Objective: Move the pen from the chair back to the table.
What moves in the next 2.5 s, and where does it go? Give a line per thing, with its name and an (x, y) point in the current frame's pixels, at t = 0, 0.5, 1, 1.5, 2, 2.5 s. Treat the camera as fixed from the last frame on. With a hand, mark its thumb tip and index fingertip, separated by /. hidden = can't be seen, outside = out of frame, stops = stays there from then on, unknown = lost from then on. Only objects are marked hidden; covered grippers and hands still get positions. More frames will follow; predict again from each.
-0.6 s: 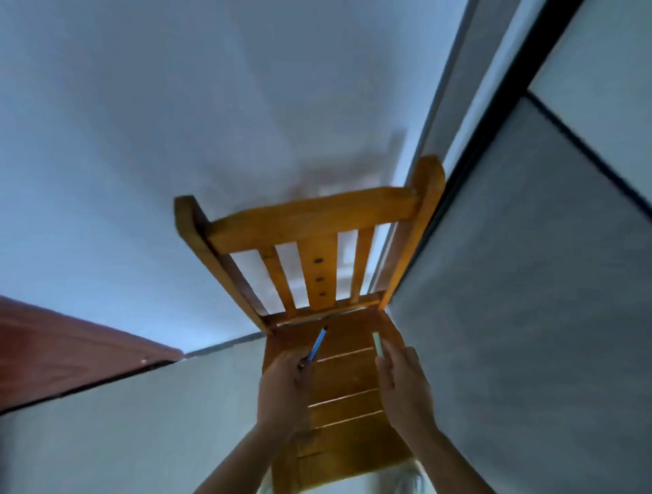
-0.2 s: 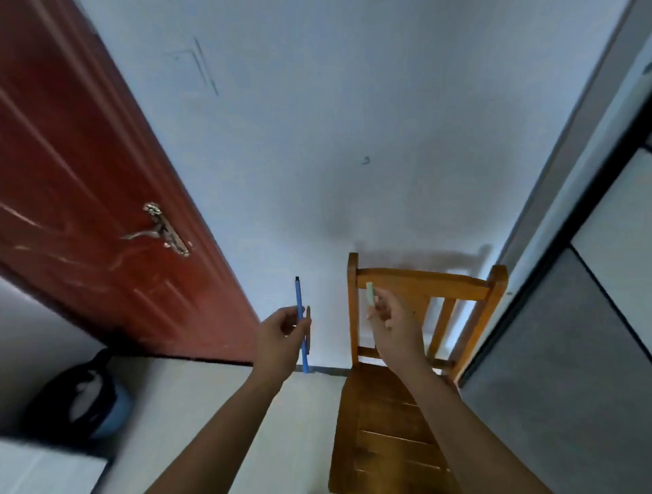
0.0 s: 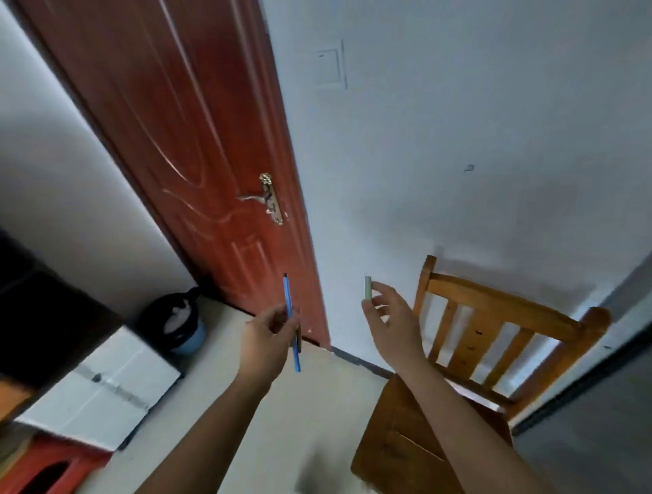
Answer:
blue pen bunched with a short brown pencil: (292, 323) outside outside outside outside outside
short pale green stick: (368, 290) outside outside outside outside outside
left hand: (297, 317)/(299, 315) outside outside outside outside outside
right hand: (364, 300)/(366, 284) outside outside outside outside outside

